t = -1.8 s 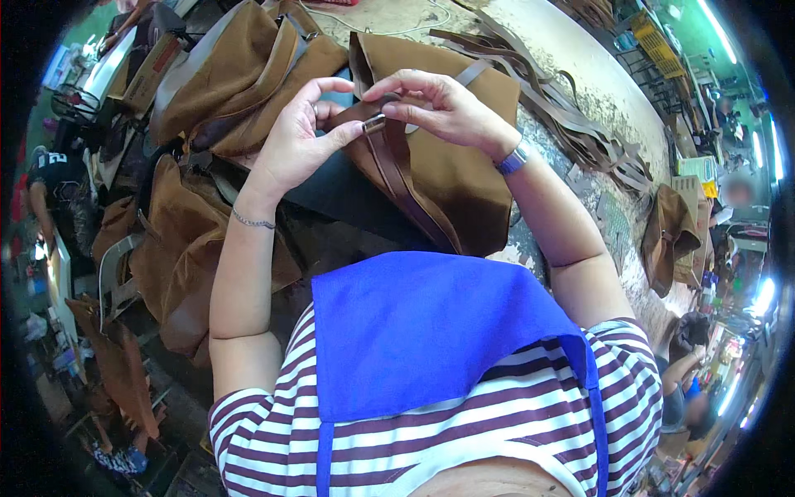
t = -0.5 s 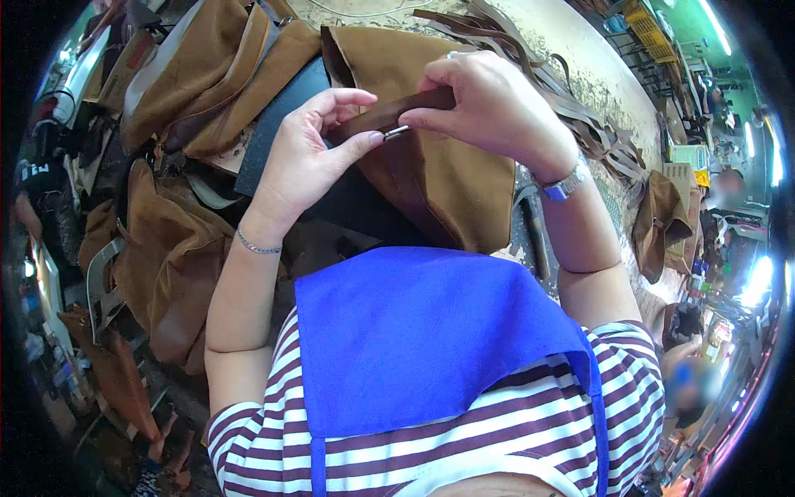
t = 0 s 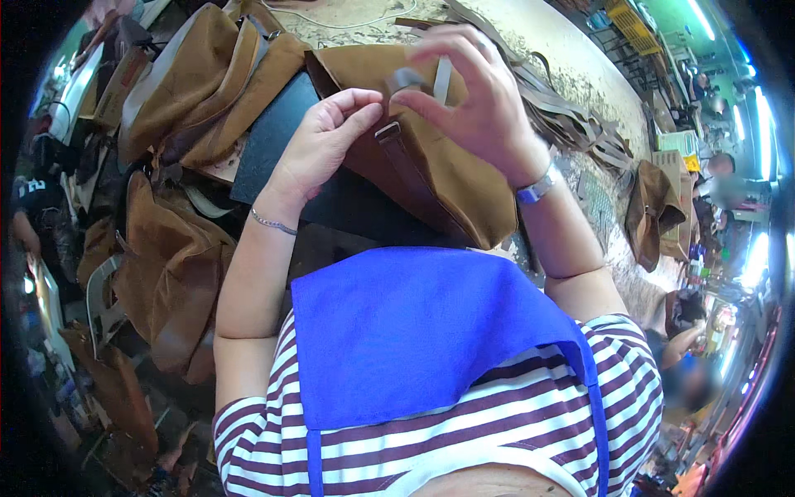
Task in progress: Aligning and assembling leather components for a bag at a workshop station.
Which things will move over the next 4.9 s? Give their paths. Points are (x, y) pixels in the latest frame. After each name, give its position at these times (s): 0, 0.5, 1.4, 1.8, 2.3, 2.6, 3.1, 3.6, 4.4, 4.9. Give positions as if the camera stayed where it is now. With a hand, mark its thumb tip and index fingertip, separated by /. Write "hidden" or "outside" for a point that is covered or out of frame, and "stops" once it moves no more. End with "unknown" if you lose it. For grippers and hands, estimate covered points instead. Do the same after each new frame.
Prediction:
brown suede bag: (429, 155) (423, 138) (433, 150) (431, 155) (433, 138) (429, 143) (422, 162) (428, 166) (422, 172) (423, 152)
dark brown leather trim strip: (441, 80) (449, 79) (453, 82) (451, 93) (441, 114) (437, 127) (442, 119) (371, 141) (376, 138) (422, 130)
left hand: (377, 104)/(384, 102) (366, 106)/(381, 99) (384, 150)/(382, 109) (381, 152)/(369, 122) (346, 171)/(337, 145) (343, 169)/(337, 148) (341, 179)/(332, 153) (348, 181)/(336, 150) (336, 177)/(318, 153) (341, 173)/(315, 144)
right hand: (405, 99)/(419, 61) (403, 158)/(420, 151) (404, 119)/(407, 130) (400, 128)/(396, 142) (367, 180)/(375, 161) (381, 205)/(385, 191) (361, 155)/(350, 133) (370, 164)/(370, 159) (361, 165)/(354, 154) (475, 110)/(494, 83)

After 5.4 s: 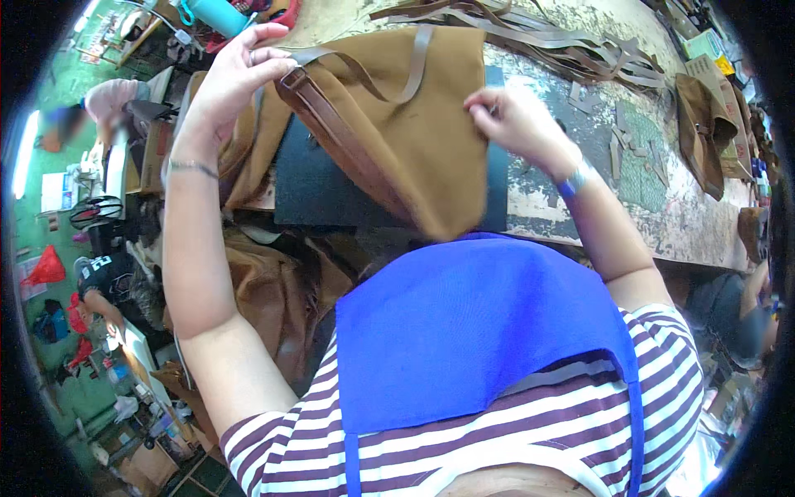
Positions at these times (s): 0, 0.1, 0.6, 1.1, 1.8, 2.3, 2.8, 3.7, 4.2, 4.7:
brown suede bag: (404, 122) (384, 128) (402, 176) (404, 174) (393, 182) stops
dark brown leather trim strip: (388, 99) (384, 105) (411, 133) (420, 113) (402, 116) (395, 126) (385, 111) (391, 119) (393, 108) (393, 113)
left hand: (288, 62)/(287, 31) (280, 50)/(284, 20) (306, 88)/(312, 65) (297, 85)/(307, 67) (281, 94)/(287, 77) (291, 101)/(295, 79) (275, 101)/(284, 79) (297, 101)/(303, 77) (283, 101)/(289, 78) (285, 99)/(287, 78)
right hand: (477, 109)/(473, 109) (448, 170)/(455, 163) (350, 89)/(352, 72) (317, 83)/(324, 83) (302, 94)/(306, 100) (299, 100)/(303, 105) (298, 100)/(301, 99) (305, 104)/(310, 101) (316, 103)/(317, 103) (313, 105)/(317, 104)

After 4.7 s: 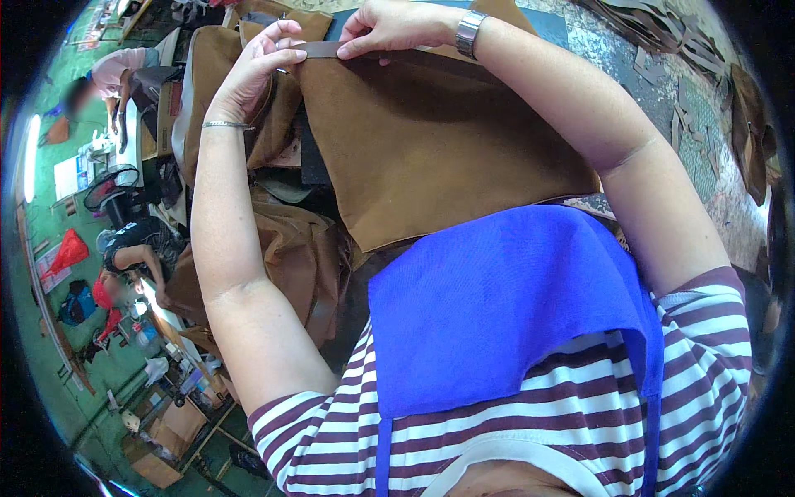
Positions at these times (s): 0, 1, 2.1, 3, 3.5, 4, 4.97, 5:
brown suede bag: (432, 137) (435, 134) (442, 134) (443, 134) (445, 128) stops
dark brown leather trim strip: (432, 62) (428, 48) (442, 36) (443, 46) (487, 21) (390, 42) (399, 40) (400, 40)
left hand: (301, 52)/(302, 28) (317, 49)/(319, 23) (345, 49)/(346, 23) (350, 47)/(347, 18) (374, 48)/(375, 17) (366, 47)/(362, 18) (389, 46)/(386, 7) (387, 47)/(386, 9)
right hand: (336, 56)/(340, 54) (364, 48)/(368, 42) (391, 44)/(397, 40) (390, 47)/(395, 41) (414, 39)/(417, 32) stops

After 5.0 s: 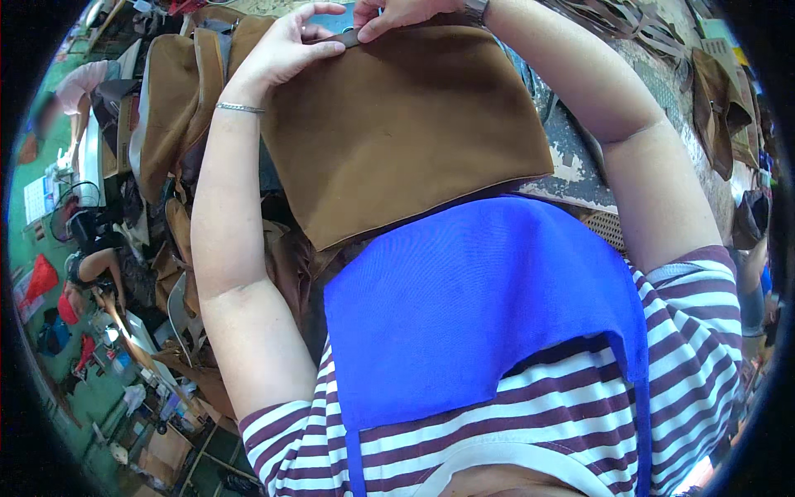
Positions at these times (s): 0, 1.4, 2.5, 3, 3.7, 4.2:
brown suede bag: (400, 124) (408, 116) (410, 114) (408, 119) (412, 118) (412, 112)
dark brown leather trim strip: (350, 39) (360, 27) (359, 27) (363, 28) (380, 26) (381, 20)
left hand: (337, 46)/(338, 9) (352, 47)/(347, 6) (352, 43)/(348, 10) (365, 38)/(354, 39) (372, 38)/(357, 11) (372, 39)/(359, 12)
right hand: (365, 37)/(368, 31) (364, 15)/(363, 11) (376, 14)/(375, 7) (379, 24)/(387, 14) (396, 21)/(393, 12) (393, 5)/(391, 1)

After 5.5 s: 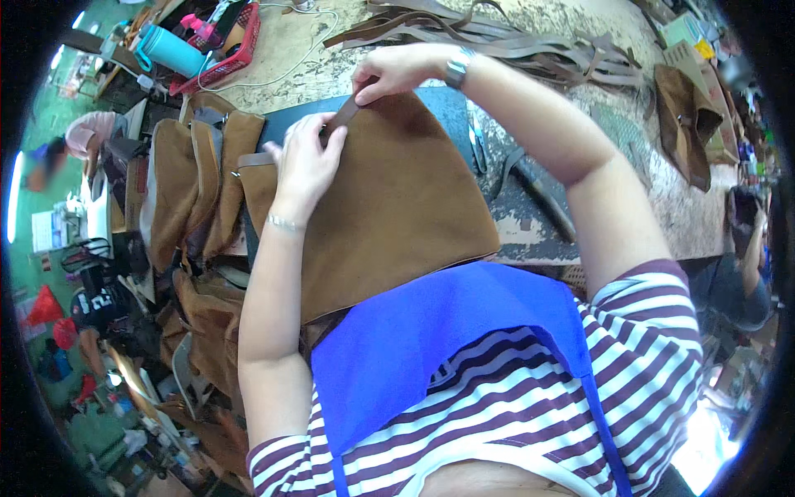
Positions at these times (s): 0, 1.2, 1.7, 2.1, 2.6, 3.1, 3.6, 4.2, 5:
brown suede bag: (379, 199) (333, 199) (337, 191) (337, 191) (335, 190) (340, 198) (340, 197) (340, 196) (337, 187)
dark brown leather trim strip: (344, 114) (401, 127) (399, 117) (400, 120) (409, 120) (413, 119) (408, 119) (418, 119) (409, 122)
left hand: (343, 129)/(328, 118) (382, 123)/(395, 103) (385, 130)/(403, 111) (385, 125)/(398, 109) (397, 122)/(407, 102) (402, 125)/(411, 105) (397, 124)/(405, 105) (419, 126)/(425, 102) (395, 130)/(394, 127)
right hand: (359, 105)/(360, 94) (432, 125)/(432, 105) (411, 106)/(418, 103) (425, 121)/(429, 118) (422, 123)/(426, 124) (429, 116)/(433, 115) (428, 121)/(430, 123) (424, 121)/(428, 128) (430, 115)/(430, 121)

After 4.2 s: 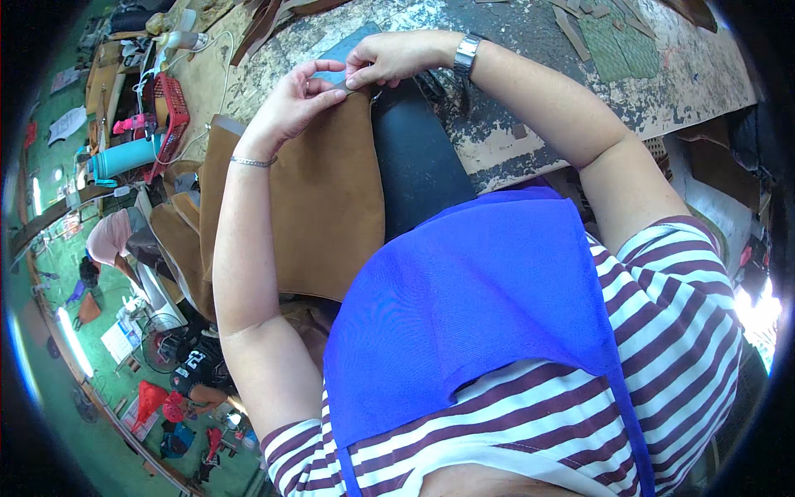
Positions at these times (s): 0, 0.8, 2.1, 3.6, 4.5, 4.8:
brown suede bag: (311, 201) (296, 202) (300, 214) (302, 218) (300, 224) (303, 225)
dark brown leather trim strip: (342, 87) (328, 99) (309, 111) (302, 125) (298, 133) (295, 136)
left hand: (344, 94)/(341, 64) (318, 116)/(322, 110) (303, 123)/(298, 105) (303, 137)/(300, 119) (294, 150)/(292, 122) (286, 152)/(286, 132)
right hand: (345, 86)/(359, 87) (339, 82)/(351, 82) (316, 106)/(332, 97) (311, 128)/(323, 107) (310, 125)/(326, 111) (299, 140)/(313, 120)

